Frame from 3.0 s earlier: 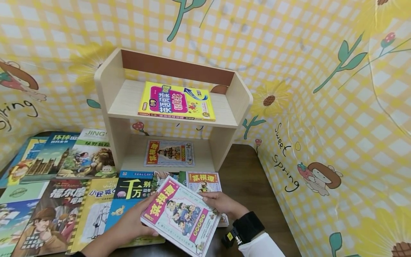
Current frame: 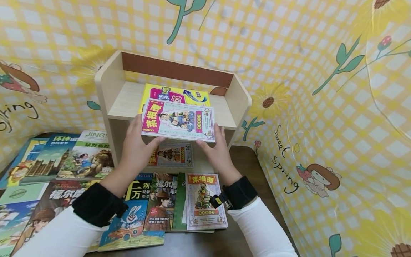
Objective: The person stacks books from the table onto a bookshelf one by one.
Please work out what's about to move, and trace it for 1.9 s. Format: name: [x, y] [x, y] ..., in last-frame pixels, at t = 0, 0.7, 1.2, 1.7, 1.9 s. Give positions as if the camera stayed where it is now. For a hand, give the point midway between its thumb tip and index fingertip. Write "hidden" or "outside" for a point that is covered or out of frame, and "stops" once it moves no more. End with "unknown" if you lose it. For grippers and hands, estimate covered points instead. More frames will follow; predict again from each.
white book with magenta title banner: [178, 120] [176, 111] [175, 106] stops
left hand: [145, 124] [143, 114] [142, 109] stops
right hand: [201, 130] [197, 121] [194, 115] stops

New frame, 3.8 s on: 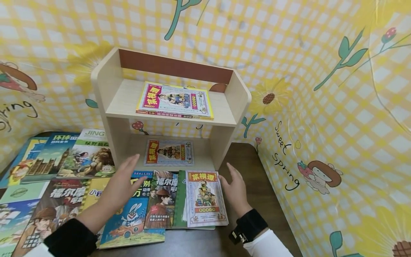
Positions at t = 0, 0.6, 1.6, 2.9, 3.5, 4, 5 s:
white book with red title banner: [205, 198] [205, 198] [202, 197] [173, 210] [173, 197] [167, 178] [168, 165]
left hand: [136, 165] [146, 192] [147, 199] [146, 203] [145, 195] [140, 183] [144, 170]
right hand: [217, 169] [219, 189] [212, 193] [182, 192] [190, 177] [189, 176] [183, 172]

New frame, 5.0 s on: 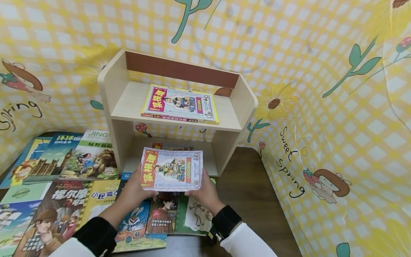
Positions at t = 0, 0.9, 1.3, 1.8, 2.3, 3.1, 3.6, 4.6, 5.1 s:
white book with red title banner: [171, 169] [173, 168] [173, 168] [173, 165] [172, 158] [173, 155] stops
left hand: [147, 174] [152, 172] [151, 174] [150, 170] [149, 166] [150, 162] [151, 163] [158, 194] [175, 201]
right hand: [186, 176] [184, 173] [183, 174] [185, 172] [183, 168] [182, 164] [183, 163] [212, 197] [216, 212]

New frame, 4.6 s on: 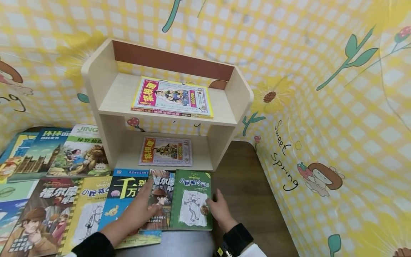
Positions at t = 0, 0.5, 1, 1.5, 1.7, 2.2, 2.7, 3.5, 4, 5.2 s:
green Wimpy Kid book: [191, 200] [191, 200] [191, 200] [195, 198] [196, 197] [188, 200] [174, 187] [173, 183] [175, 196] [168, 200]
left hand: [152, 191] [170, 198] [176, 202] [176, 202] [178, 200] [171, 198] [156, 191] [151, 189] [135, 179] [137, 197]
right hand: [207, 192] [210, 207] [212, 216] [212, 218] [213, 216] [208, 201] [189, 186] [188, 178] [191, 182] [189, 176]

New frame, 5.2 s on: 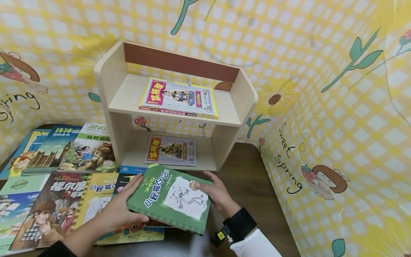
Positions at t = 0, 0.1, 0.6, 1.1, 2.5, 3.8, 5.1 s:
green Wimpy Kid book: [171, 198] [172, 195] [169, 173] [169, 147] [177, 113] [176, 98] [178, 95]
left hand: [142, 193] [142, 192] [137, 180] [134, 157] [146, 115] [143, 99] [147, 96]
right hand: [193, 176] [196, 173] [198, 164] [200, 158] [201, 123] [197, 109] [197, 105]

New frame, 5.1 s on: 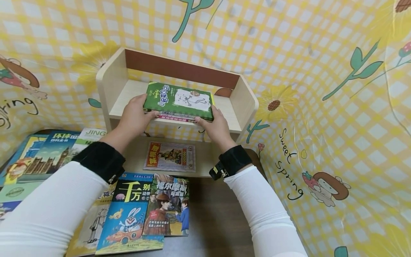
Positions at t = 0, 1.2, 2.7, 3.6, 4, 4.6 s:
Sherlock Holmes book with two cartoon figures: [168, 204] [168, 204] [168, 204] [172, 200] [176, 190] [173, 189]
left hand: [148, 102] [133, 130] [151, 205] [157, 199] [158, 193] [156, 192]
right hand: [198, 111] [202, 140] [197, 205] [196, 197] [192, 189] [191, 187]

